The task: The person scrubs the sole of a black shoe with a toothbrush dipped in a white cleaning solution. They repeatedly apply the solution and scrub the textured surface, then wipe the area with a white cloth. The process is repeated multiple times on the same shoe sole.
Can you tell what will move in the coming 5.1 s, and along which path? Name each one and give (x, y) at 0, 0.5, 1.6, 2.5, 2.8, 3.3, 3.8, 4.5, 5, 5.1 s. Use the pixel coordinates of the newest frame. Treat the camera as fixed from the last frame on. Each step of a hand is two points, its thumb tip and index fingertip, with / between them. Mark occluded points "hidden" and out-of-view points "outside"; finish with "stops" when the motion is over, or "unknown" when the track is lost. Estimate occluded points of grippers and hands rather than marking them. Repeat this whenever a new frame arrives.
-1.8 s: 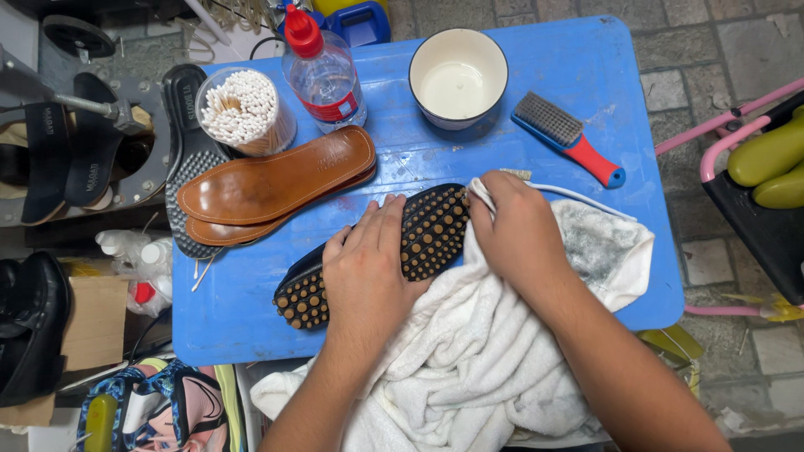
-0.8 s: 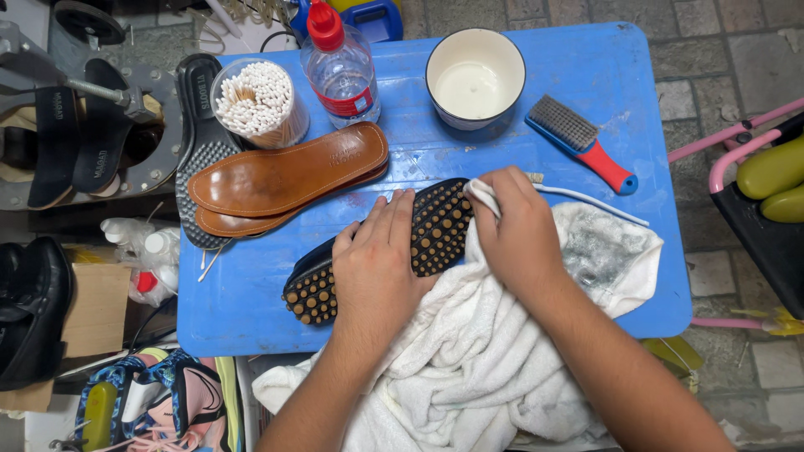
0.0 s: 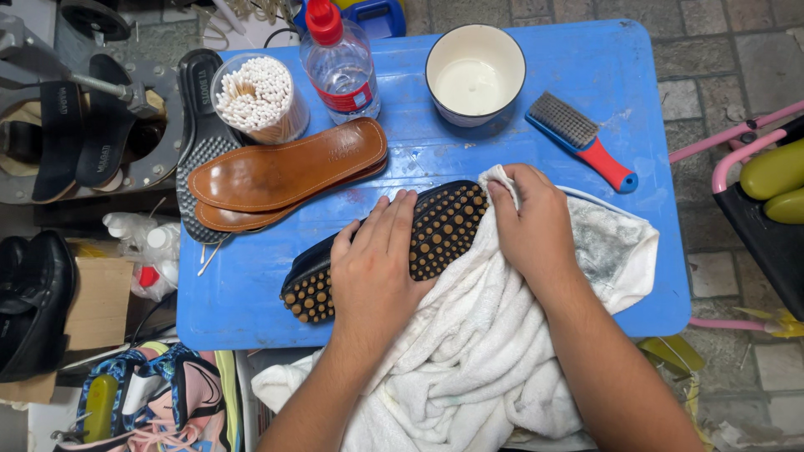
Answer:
black loafer with studded sole: (410, 240) (406, 245) (388, 249) (391, 254) (390, 257) (392, 258) (362, 228) (373, 264) (327, 214) (305, 229)
stained white towel: (472, 339) (466, 342) (418, 367) (436, 359) (437, 358) (444, 357) (440, 361) (451, 361) (431, 378) (431, 378)
left hand: (440, 273)/(409, 193) (432, 288)/(402, 192) (388, 304)/(371, 218) (391, 305)/(367, 216) (391, 305)/(370, 218) (391, 304)/(370, 217) (348, 300)/(331, 209) (321, 268)/(362, 260) (369, 264)/(321, 211) (373, 270)/(338, 228)
right hand: (494, 182)/(498, 175) (485, 198)/(486, 192) (415, 281)/(391, 265) (483, 232)/(473, 214) (482, 232)/(461, 221) (477, 222)/(459, 207) (479, 234)/(488, 210) (472, 241)/(474, 237) (391, 373)/(400, 251) (383, 353)/(405, 241)

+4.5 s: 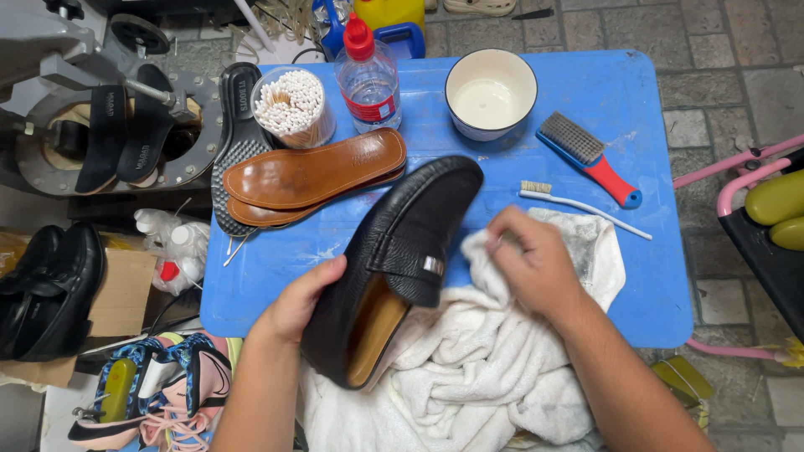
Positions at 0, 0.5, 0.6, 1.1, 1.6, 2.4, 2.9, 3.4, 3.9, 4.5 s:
black loafer with studded sole: (392, 261) (355, 207) (335, 221) (410, 253) (398, 245) (392, 231) (398, 237) (392, 235) (390, 229) (391, 229)
white toothbrush: (587, 207) (587, 207) (587, 207) (587, 207) (587, 207) (556, 196) (529, 103) (529, 101) (464, 205) (444, 208)
left hand: (344, 261)/(381, 258) (393, 254)/(348, 207) (395, 261)/(362, 224) (303, 283)/(236, 243) (393, 296)/(355, 206) (387, 282)/(363, 201) (414, 273)/(381, 200) (411, 273)/(370, 197) (410, 264)/(364, 194) (413, 262)/(360, 196)
right hand: (486, 243)/(488, 239) (408, 359)/(421, 244) (401, 340)/(426, 234) (480, 259)/(459, 209) (513, 216)/(519, 177) (560, 205)/(569, 198) (545, 105)/(538, 99) (535, 103)/(533, 94) (472, 223)/(472, 211) (463, 223)/(459, 215)

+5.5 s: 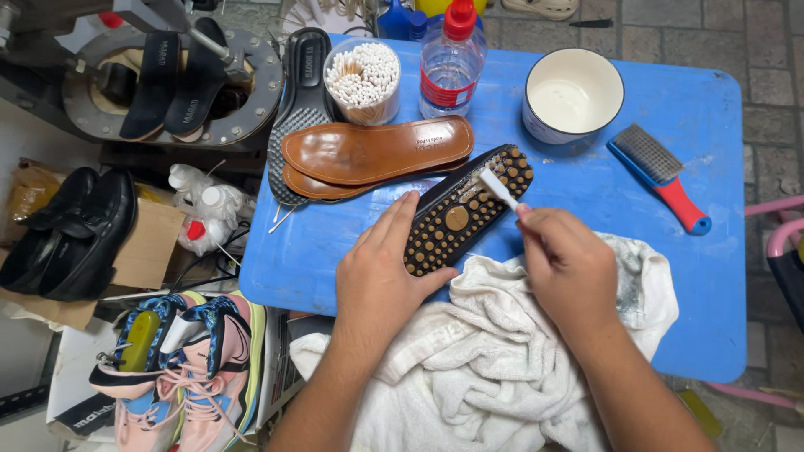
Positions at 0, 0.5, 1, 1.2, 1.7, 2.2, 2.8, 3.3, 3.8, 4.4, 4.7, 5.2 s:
white toothbrush: (523, 213) (476, 241) (612, 107) (591, 104) (602, 126) (500, 240) (500, 240) (495, 246) (541, 192) (530, 198) (520, 209) (522, 198)
right hand: (518, 234)/(515, 225) (485, 252)/(482, 244) (622, 114)/(616, 99) (598, 101)/(596, 97) (603, 136)/(601, 116) (515, 256)/(513, 243) (518, 252)/(515, 242) (503, 259)/(500, 255) (546, 214)/(528, 202) (536, 228)/(514, 213) (523, 233)/(504, 214) (523, 210)/(527, 209)

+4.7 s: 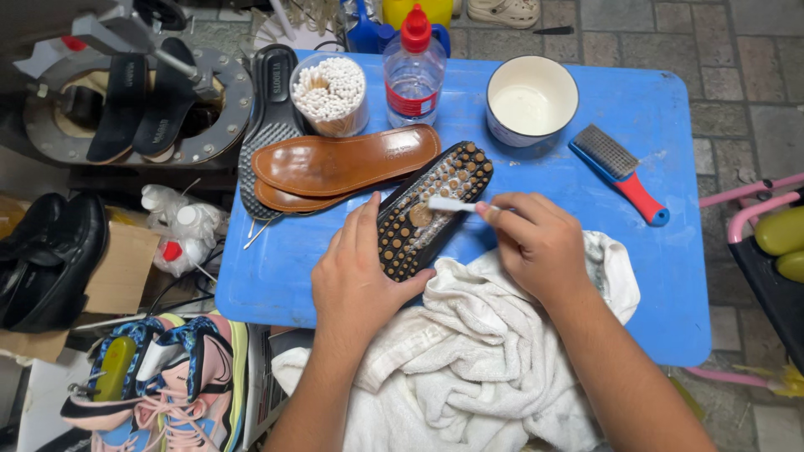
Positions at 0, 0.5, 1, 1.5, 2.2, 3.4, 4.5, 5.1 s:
white toothbrush: (487, 208) (489, 197) (519, 169) (526, 181) (504, 200) (546, 102) (463, 220) (475, 211)
right hand: (494, 232)/(473, 214) (491, 209)/(495, 208) (516, 182)/(517, 181) (528, 192)/(525, 181) (501, 218)/(503, 213) (558, 104)/(554, 103) (463, 231)/(466, 231) (472, 220)/(473, 216)

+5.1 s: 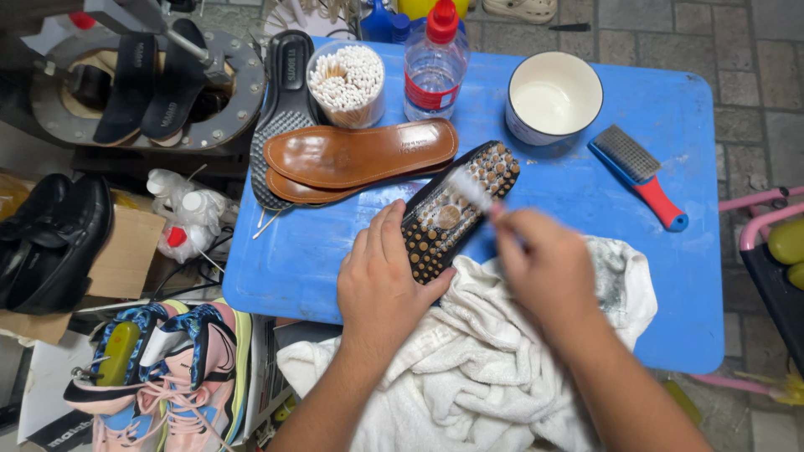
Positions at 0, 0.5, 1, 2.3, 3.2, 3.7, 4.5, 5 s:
white toothbrush: (498, 213) (523, 182) (487, 239) (514, 215) (558, 196) (556, 205) (612, 138) (594, 88)
right hand: (495, 223)/(495, 218) (520, 195)/(522, 192) (487, 254)/(486, 246) (512, 224)/(521, 222) (554, 201)/(562, 199) (552, 212)/(561, 211) (615, 163)/(616, 147) (597, 99)/(590, 90)

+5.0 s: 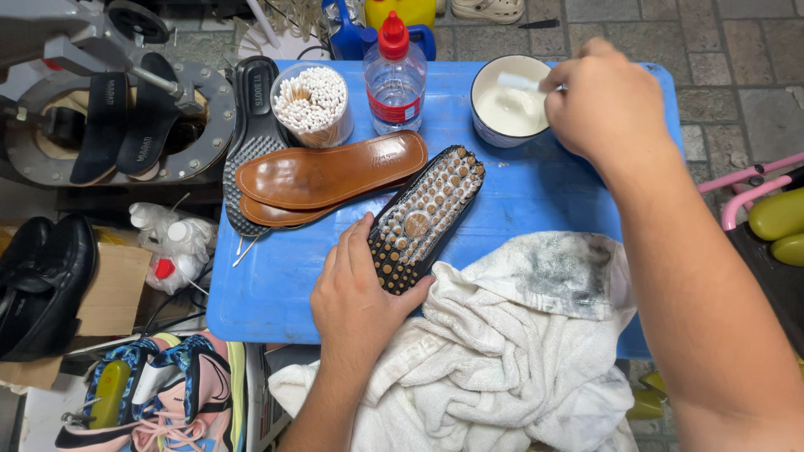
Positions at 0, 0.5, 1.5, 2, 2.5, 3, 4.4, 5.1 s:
white toothbrush: (553, 88) (517, 194) (490, 188) (438, 236) (444, 244) (476, 235) (530, 183) (515, 173)
right hand: (557, 98)/(549, 90) (522, 206)/(520, 189) (482, 207)/(481, 202) (455, 240)/(449, 230) (452, 254)/(452, 244) (478, 258)/(474, 251) (534, 190)/(528, 181) (516, 178)/(513, 169)

